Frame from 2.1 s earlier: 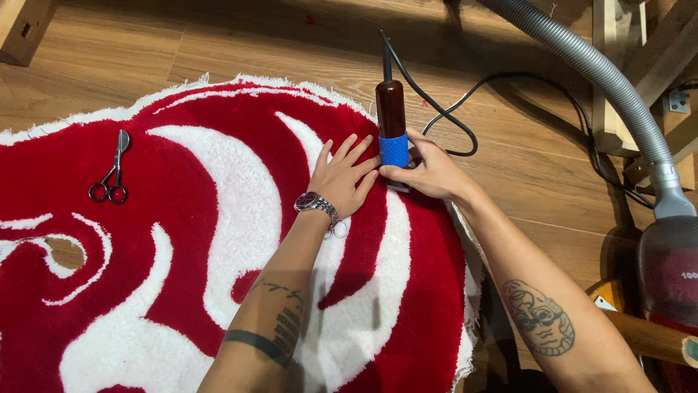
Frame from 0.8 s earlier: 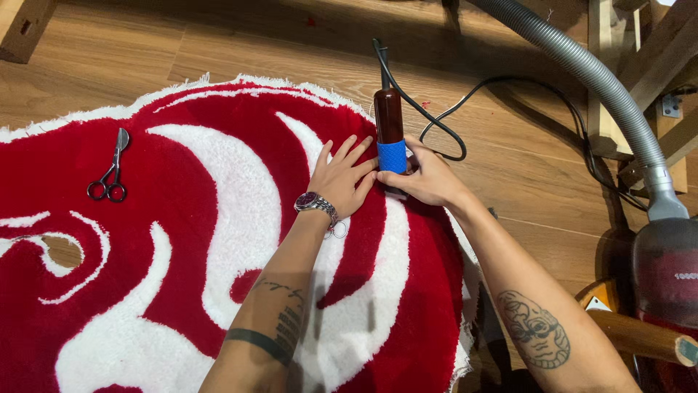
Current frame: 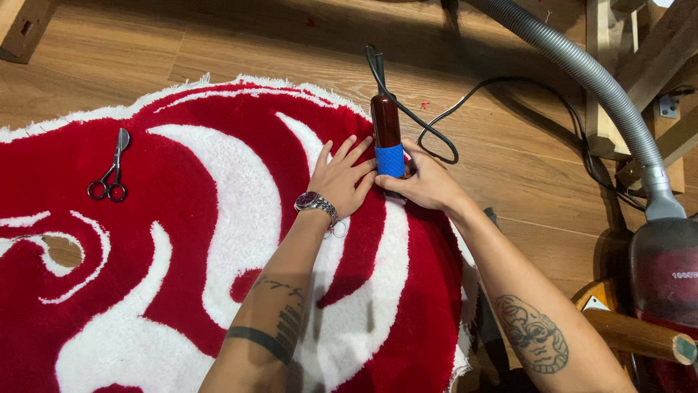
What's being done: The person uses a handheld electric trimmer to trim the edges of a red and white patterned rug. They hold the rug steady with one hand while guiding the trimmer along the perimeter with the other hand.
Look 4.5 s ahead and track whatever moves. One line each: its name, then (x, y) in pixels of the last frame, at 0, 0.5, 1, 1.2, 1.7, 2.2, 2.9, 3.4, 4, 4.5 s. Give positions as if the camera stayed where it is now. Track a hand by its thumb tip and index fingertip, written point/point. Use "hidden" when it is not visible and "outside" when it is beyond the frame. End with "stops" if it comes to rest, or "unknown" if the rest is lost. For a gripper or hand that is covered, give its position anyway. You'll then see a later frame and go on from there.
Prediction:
brown electric trimmer with blue grip: (388, 144) (387, 148) (386, 150) (384, 151) (424, 144) (422, 151) (415, 155) (416, 157) (413, 159) (410, 162)
right hand: (371, 181)/(377, 156) (372, 187)/(379, 164) (376, 191)/(381, 166) (374, 190)/(380, 166) (394, 169)/(413, 154) (394, 180)/(414, 150) (388, 182)/(406, 150) (389, 185)/(408, 154) (387, 186)/(407, 150) (388, 194)/(403, 155)

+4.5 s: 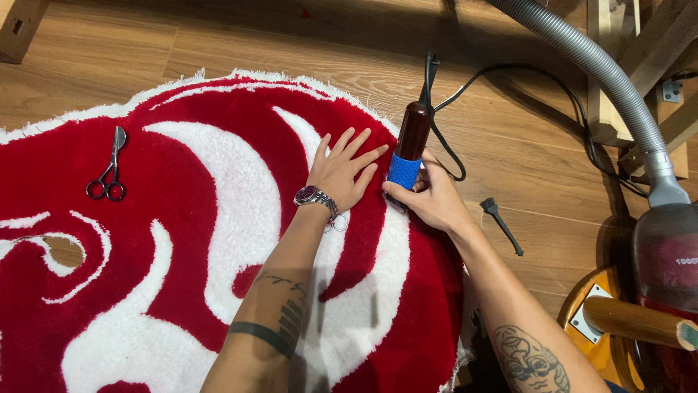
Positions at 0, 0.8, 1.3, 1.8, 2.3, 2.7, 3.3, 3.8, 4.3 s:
brown electric trimmer with blue grip: (409, 154) (405, 159) (420, 156) (415, 160) (410, 162) (407, 165) (403, 168) (420, 166) (428, 171)
right hand: (387, 187)/(402, 146) (384, 194)/(394, 168) (393, 188)/(411, 165) (392, 194)/(406, 157) (388, 200)/(400, 168) (385, 202)/(397, 179) (381, 203)/(393, 182) (394, 194)/(411, 177) (397, 196)/(422, 177)

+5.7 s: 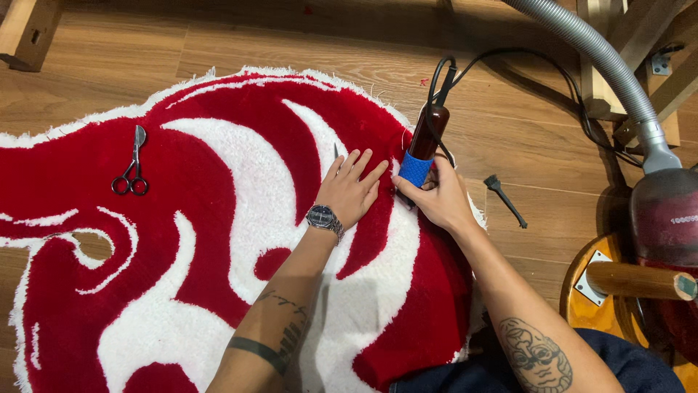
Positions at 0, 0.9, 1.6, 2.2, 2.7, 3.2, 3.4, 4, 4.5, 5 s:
brown electric trimmer with blue grip: (421, 155) (416, 158) (421, 156) (413, 159) (409, 162) (413, 160) (410, 162) (409, 165) (406, 168) (403, 172)
right hand: (395, 181)/(414, 167) (392, 185)/(409, 169) (395, 182)/(415, 165) (390, 187)/(410, 173) (384, 189)/(405, 176) (387, 187)/(409, 176) (387, 189)/(410, 178) (384, 193)/(405, 176) (383, 196)/(405, 183) (381, 200)/(401, 187)

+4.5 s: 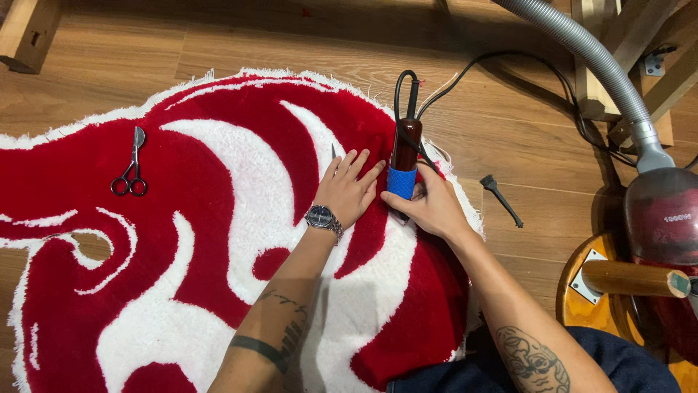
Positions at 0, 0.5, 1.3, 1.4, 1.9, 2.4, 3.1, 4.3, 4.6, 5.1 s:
brown electric trimmer with blue grip: (404, 168) (401, 172) (395, 177) (394, 177) (392, 180) (389, 184) (387, 190) (391, 190) (390, 192) (388, 195)
right hand: (381, 196)/(402, 183) (379, 199)/(399, 187) (377, 206)/(395, 189) (376, 207)/(396, 192) (374, 210)/(394, 194) (372, 216)/(390, 193) (371, 225)/(389, 200) (376, 225)/(395, 204) stops

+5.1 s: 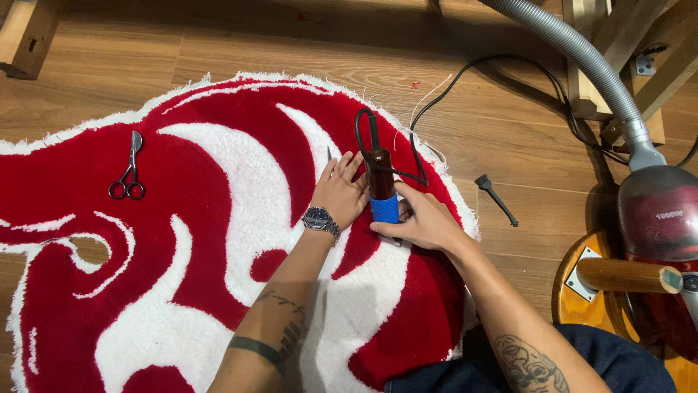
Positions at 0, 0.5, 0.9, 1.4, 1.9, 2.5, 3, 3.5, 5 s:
brown electric trimmer with blue grip: (383, 196) (389, 188) (385, 195) (384, 197) (383, 197) (382, 200) (383, 200) (428, 184) (421, 197)
left hand: (370, 189)/(369, 175) (371, 186)/(377, 166) (372, 187)/(373, 171) (371, 188)/(371, 175) (370, 188)/(368, 175) (368, 190)/(367, 178) (368, 188)/(370, 173) (369, 193)/(373, 170) (391, 268)/(357, 215)
right hand: (372, 231)/(387, 207) (374, 223)/(393, 204) (376, 228)/(387, 202) (373, 232)/(386, 206) (372, 234)/(384, 206) (371, 234)/(385, 208) (371, 233)/(388, 211) (398, 205)/(416, 188) (394, 220)/(402, 202)

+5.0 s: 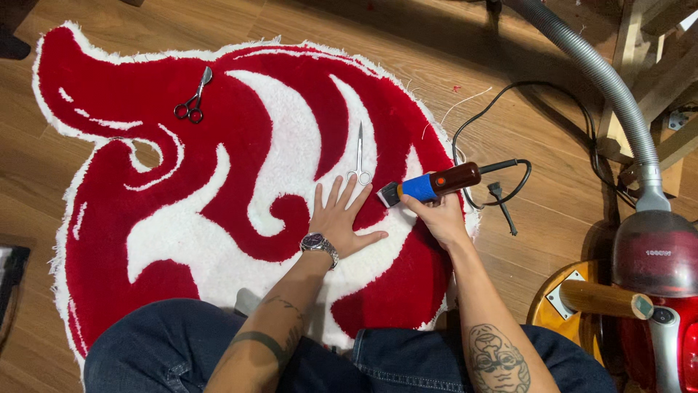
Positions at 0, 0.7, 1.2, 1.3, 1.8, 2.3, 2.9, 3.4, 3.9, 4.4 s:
brown electric trimmer with blue grip: (431, 184) (428, 191) (426, 192) (425, 193) (422, 195) (431, 192) (424, 197) (421, 198) (428, 192) (424, 191)
right hand: (401, 198)/(413, 185) (400, 203)/(413, 195) (396, 206)/(411, 198) (395, 207)/(410, 197) (392, 208)/(405, 199) (403, 205)/(416, 195) (392, 208)/(410, 199) (391, 210)/(406, 202) (397, 205)/(409, 196) (395, 205)/(408, 193)

